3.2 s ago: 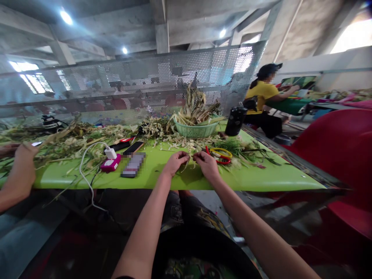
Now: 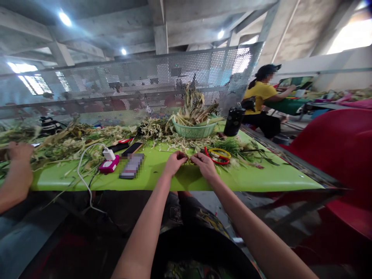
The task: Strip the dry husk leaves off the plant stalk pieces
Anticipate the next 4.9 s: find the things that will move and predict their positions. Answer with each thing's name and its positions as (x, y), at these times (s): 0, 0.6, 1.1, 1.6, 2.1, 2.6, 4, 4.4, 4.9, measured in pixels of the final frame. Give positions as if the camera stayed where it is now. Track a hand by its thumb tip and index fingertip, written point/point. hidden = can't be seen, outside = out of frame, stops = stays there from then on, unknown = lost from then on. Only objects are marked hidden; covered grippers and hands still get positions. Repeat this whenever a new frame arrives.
small pale green stalk piece: (189, 158) (189, 158) (188, 157) (184, 157) (179, 155) (185, 159) (186, 155) (190, 156) (190, 157)
left hand: (189, 158)/(185, 158) (187, 156)/(186, 157) (186, 156)/(184, 157) (183, 152)/(181, 155) (180, 151)/(179, 154) (187, 154)/(183, 157) (186, 152)/(185, 153) (188, 154)/(187, 155) (190, 157)/(187, 154)
right hand: (192, 157)/(193, 161) (192, 156)/(193, 160) (191, 158)/(192, 162) (193, 155)/(193, 159) (201, 151)/(198, 156) (187, 161)/(189, 163) (189, 160)/(190, 163) (192, 155)/(192, 157) (194, 155)/(195, 158)

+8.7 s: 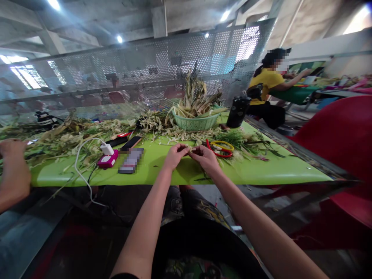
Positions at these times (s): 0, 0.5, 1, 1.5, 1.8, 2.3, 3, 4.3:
left hand: (190, 148)/(189, 149) (190, 148)/(188, 150) (189, 148)/(187, 147) (186, 146)/(183, 147) (187, 146)/(185, 146) (188, 148)/(186, 147) (193, 154)/(192, 150) (184, 146)/(180, 143)
right hand: (189, 153)/(193, 152) (190, 152)/(191, 155) (190, 152)/(192, 152) (187, 157)/(189, 155) (188, 155)/(189, 153) (192, 150)/(192, 148) stops

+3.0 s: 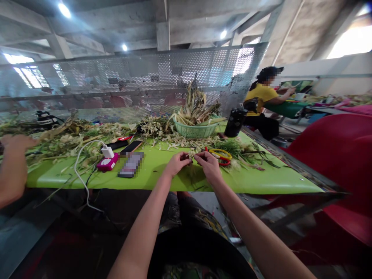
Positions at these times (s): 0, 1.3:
small pale green stalk piece: (192, 157) (184, 157)
left hand: (193, 161)/(191, 157) (184, 152)/(180, 149)

